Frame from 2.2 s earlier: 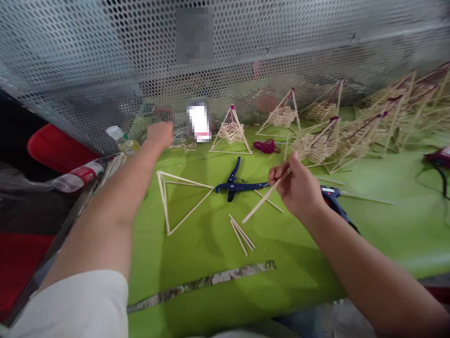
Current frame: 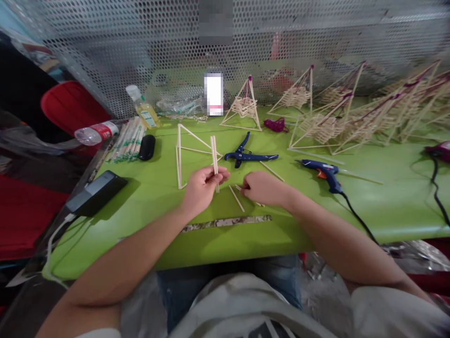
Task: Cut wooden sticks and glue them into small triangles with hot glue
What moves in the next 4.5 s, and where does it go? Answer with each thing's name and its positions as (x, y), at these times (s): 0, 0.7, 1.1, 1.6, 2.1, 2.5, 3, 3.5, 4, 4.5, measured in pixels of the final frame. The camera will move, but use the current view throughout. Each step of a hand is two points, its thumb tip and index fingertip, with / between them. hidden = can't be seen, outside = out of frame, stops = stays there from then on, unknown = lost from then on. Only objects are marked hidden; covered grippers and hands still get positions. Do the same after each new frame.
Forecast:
pair of wooden chopsticks: (215, 162) (220, 166) (224, 165) (221, 165) (222, 165) (216, 161) (222, 164) (212, 158) (197, 154) (215, 162)
short wooden stick: (245, 192) (232, 174) (226, 181) (224, 181) (225, 184) (221, 179) (224, 180) (218, 175) (220, 180) (221, 185)
short wooden stick: (271, 171) (271, 171) (271, 171) (268, 174) (243, 195) (237, 188) (246, 186) stops
left hand: (224, 176)/(228, 173) (230, 178)/(233, 180) (232, 184)/(236, 180) (229, 182)/(233, 177) (230, 184)/(233, 177) (227, 179)/(229, 172) (229, 182)/(232, 180) (224, 176)/(227, 173) (217, 172)/(220, 170) (227, 182)/(228, 180)
right hand: (241, 190)/(249, 195) (232, 174)/(234, 178) (228, 180)/(229, 189) (269, 170)/(273, 173) (244, 191)/(250, 197) (241, 189)/(244, 193) (251, 162)/(247, 152) (247, 155)/(250, 154) (249, 171)/(237, 172) (248, 171)/(235, 164)

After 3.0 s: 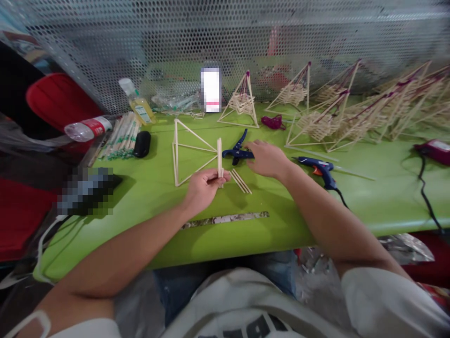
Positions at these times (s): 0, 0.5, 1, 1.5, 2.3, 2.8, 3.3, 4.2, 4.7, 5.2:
pair of wooden chopsticks: (220, 161) (210, 154) (194, 150) (213, 158) (221, 158) stops
blue pipe cutter: (240, 153) (243, 144) (241, 158) (241, 161) (241, 163) (238, 165) (238, 166) (239, 165) (236, 165) (231, 164)
left hand: (227, 178)/(230, 177) (222, 173)/(225, 170) (215, 169)/(218, 167) (225, 178)/(226, 176) stops
right hand: (249, 159)/(244, 149) (245, 151)/(248, 151) (248, 167)/(235, 168) (246, 167)/(233, 160) (249, 169)/(243, 159) (241, 168)/(242, 157) (243, 166)/(242, 156) (243, 166)/(246, 161) (239, 167)/(246, 160) (234, 153)/(248, 157)

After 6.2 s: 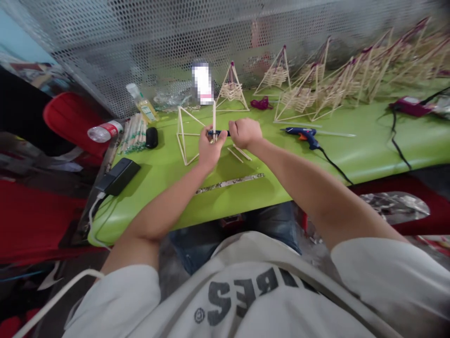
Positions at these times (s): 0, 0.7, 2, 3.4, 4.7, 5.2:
pair of wooden chopsticks: (214, 121) (211, 124) (215, 116) (232, 97) (219, 140) (216, 145)
blue pipe cutter: (221, 133) (222, 136) (226, 131) (240, 108) (232, 145) (227, 146)
left hand: (226, 131)/(220, 130) (223, 131)/(220, 136) (216, 120)/(217, 129) (232, 131)/(219, 120) (246, 142)/(242, 155) (241, 138)/(237, 154)
right hand: (228, 120)/(236, 135) (225, 124)/(233, 135) (233, 122)/(234, 131) (253, 107)/(238, 121) unknown

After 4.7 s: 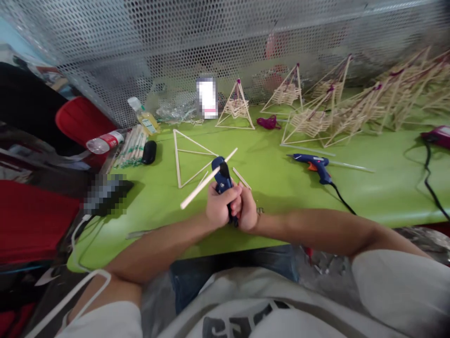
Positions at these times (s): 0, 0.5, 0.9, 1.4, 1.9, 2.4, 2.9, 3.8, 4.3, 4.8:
pair of wooden chopsticks: (210, 177) (210, 175) (208, 167) (205, 162) (217, 165) (193, 154) (197, 160) (202, 164) (223, 163) (239, 224)
blue pipe cutter: (225, 184) (222, 178) (220, 171) (221, 173) (227, 175) (208, 167) (212, 167) (218, 165) (236, 172) (252, 207)
left hand: (240, 186)/(236, 194) (236, 175)/(232, 189) (234, 171)/(229, 185) (235, 173)/(229, 181) (243, 178)/(234, 186) (220, 159)/(217, 174) (219, 156)/(224, 175) (184, 153)/(205, 149) (208, 157)/(221, 145) unknown

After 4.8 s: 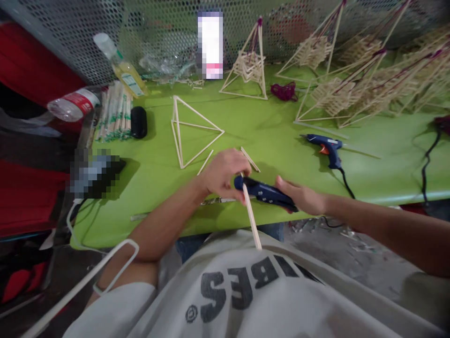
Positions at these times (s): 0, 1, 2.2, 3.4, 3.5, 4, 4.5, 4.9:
pair of wooden chopsticks: (250, 208) (250, 197) (252, 213) (234, 162) (239, 118) (261, 119) (288, 155) (291, 154)
blue pipe cutter: (264, 192) (264, 191) (269, 188) (256, 159) (252, 139) (252, 138) (260, 146) (261, 147)
right hand: (274, 173)/(279, 203) (268, 174)/(263, 162) (267, 179)/(254, 157) (258, 161)/(263, 160) (251, 146)/(259, 148) (249, 146)/(245, 130) (251, 159)/(250, 127) (253, 155)/(251, 127)

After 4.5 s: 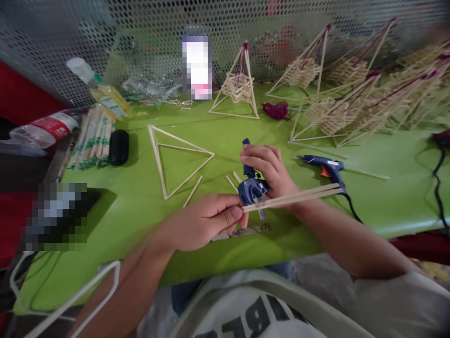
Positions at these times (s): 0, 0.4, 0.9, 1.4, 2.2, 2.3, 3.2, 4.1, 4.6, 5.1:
pair of wooden chopsticks: (288, 199) (292, 199) (288, 179) (256, 171) (248, 202) (251, 214) (210, 151) (222, 131) (253, 108) (251, 151)
blue pipe cutter: (253, 182) (254, 184) (260, 188) (247, 187) (255, 193) (259, 197) (235, 162) (237, 163) (243, 154) (232, 176)
left hand: (249, 209)/(242, 230) (254, 210)/(241, 230) (249, 201)/(240, 224) (253, 205)/(244, 181) (252, 217)/(246, 192) (252, 224)/(250, 197) (254, 196)/(245, 174) (240, 180)/(230, 189) (245, 215)/(247, 186) (258, 213)/(249, 177)
right hand: (244, 195)/(241, 160) (246, 191)/(241, 160) (245, 181)/(257, 177) (246, 183)/(253, 177) (325, 177)/(274, 175) (329, 185)/(278, 176) unknown

